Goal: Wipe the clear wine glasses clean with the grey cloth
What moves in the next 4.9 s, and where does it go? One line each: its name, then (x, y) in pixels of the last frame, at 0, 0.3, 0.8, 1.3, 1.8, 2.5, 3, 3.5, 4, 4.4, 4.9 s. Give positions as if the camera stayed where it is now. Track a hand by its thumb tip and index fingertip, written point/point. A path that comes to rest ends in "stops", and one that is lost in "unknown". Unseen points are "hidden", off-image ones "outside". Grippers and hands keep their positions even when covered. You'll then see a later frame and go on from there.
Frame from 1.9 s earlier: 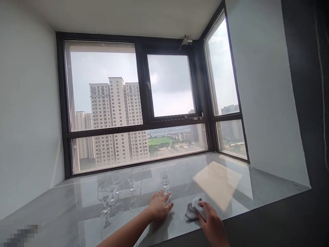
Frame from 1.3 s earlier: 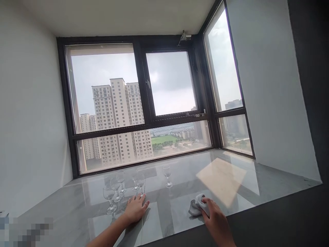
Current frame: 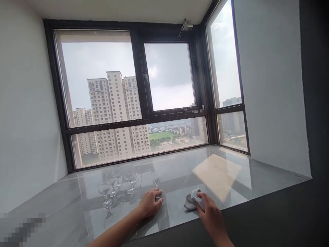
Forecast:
grey cloth: (194, 200) (194, 200) (194, 201) (173, 194) (193, 184) (190, 188) (193, 187) (192, 183) (198, 180) (192, 199) (191, 202)
clear wine glass: (157, 182) (130, 195) (176, 179) (184, 189) (184, 192) (180, 190) (174, 184) (178, 175) (181, 167) stops
left hand: (162, 200)/(163, 192) (134, 209)/(137, 210) (167, 192)/(173, 192) (172, 198)/(176, 199) (170, 193)/(172, 193) (169, 193)/(170, 195) (174, 185)/(172, 191) unknown
right hand: (198, 200)/(197, 198) (197, 200)/(197, 198) (196, 199)/(197, 198) (181, 200)/(173, 195) (194, 184)/(195, 184) (187, 188)/(191, 188) (195, 186)/(195, 181) (197, 188)/(198, 163) (204, 187)/(205, 168) (202, 200)/(189, 185) (195, 207)/(188, 190)

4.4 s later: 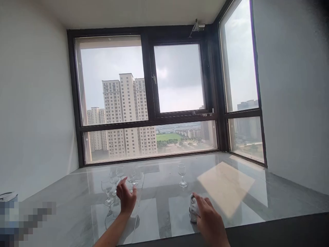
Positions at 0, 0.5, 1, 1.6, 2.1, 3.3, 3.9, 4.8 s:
grey cloth: (194, 209) (193, 211) (194, 207) (198, 201) (199, 202) (203, 199) (203, 199) (198, 201)
clear wine glass: (133, 183) (134, 180) (135, 177) (183, 197) (186, 204) (178, 191) (185, 179) (185, 178)
right hand: (205, 212)/(191, 193) (197, 218)/(190, 198) (201, 216)/(193, 197) (201, 207)/(199, 191) (200, 208)/(199, 189) (200, 193)/(210, 188) (199, 193)/(210, 188) (193, 197)/(203, 190)

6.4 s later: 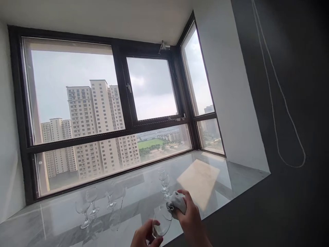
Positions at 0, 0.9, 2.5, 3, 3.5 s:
grey cloth: (177, 203) (183, 200) (165, 216) (167, 213) (170, 211)
clear wine glass: (161, 222) (170, 191) stops
clear wine glass: (83, 211) (83, 211) (129, 223) hidden hidden
left hand: (164, 236)/(161, 226) (178, 199)/(174, 195) (128, 229)/(127, 213) unknown
right hand: (175, 206)/(176, 194) (183, 201)/(185, 189) (163, 216)/(166, 202) (162, 214)/(167, 200) (167, 211)/(171, 200)

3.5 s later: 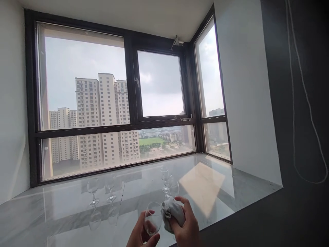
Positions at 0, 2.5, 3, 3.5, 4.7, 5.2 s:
grey cloth: (173, 213) hidden hidden (172, 213) (189, 204) (187, 205)
clear wine glass: (111, 188) (111, 186) (157, 214) (162, 220) (145, 198) (151, 200)

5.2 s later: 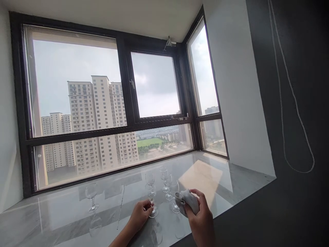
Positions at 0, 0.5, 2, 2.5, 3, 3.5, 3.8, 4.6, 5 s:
grey cloth: (187, 202) (187, 204) hidden hidden (174, 213) (181, 210) (188, 203) (192, 201) (190, 200)
clear wine glass: (91, 196) (91, 196) (133, 199) (140, 202) (146, 206) (154, 209) (154, 203) stops
clear wine glass: (152, 200) (155, 193) (152, 196) stops
left hand: (154, 207)/(154, 208) (155, 216)/(159, 211) (127, 210)/(129, 201) unknown

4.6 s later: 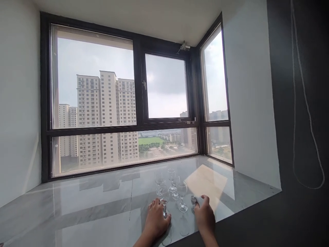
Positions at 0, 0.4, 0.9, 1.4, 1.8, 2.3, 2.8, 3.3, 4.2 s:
clear wine glass: (164, 201) (164, 200) (163, 198) (164, 199) (164, 201) (157, 204) (142, 198) (119, 193) (105, 190)
clear wine glass: (161, 193) (161, 193) (161, 193) (161, 193) (161, 193) (161, 193) (161, 193) (161, 193) (164, 205)
left hand: (169, 214)/(166, 201) (168, 214)/(166, 200) (167, 213)/(164, 201) (167, 213)/(165, 201) (169, 214)/(166, 203) (163, 224)/(161, 213) (146, 232)/(147, 213) (125, 212)/(124, 205) (168, 219)/(167, 215)

